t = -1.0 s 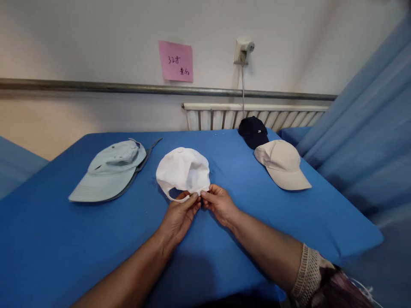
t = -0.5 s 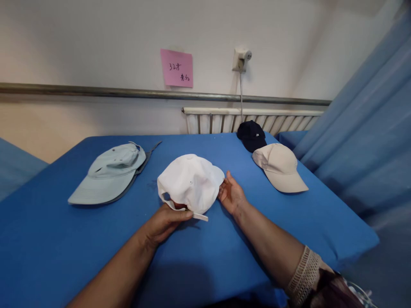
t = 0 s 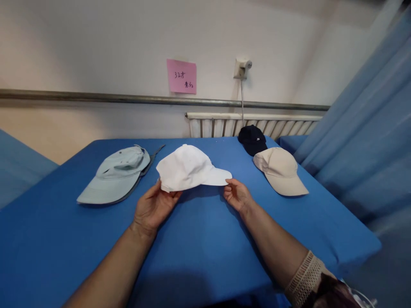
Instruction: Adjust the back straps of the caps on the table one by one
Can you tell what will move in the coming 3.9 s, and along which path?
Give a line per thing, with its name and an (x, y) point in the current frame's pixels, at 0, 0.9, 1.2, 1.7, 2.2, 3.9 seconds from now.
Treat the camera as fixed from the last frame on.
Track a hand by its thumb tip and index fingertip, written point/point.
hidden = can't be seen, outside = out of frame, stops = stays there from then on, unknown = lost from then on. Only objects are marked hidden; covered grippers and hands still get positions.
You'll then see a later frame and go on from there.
white CK logo baseball cap: (189, 169) (193, 184) (191, 186) (194, 193) (199, 197) (228, 140)
left hand: (164, 182)/(165, 171) (177, 185)/(182, 180) (167, 182)/(176, 173) (178, 189)/(185, 181) (179, 189)/(188, 181) (185, 189)/(186, 187)
right hand: (224, 181)/(229, 181) (215, 184)/(213, 187) (215, 185)/(215, 187) (219, 182)/(214, 178) (222, 184)/(212, 183) (237, 149)/(237, 151)

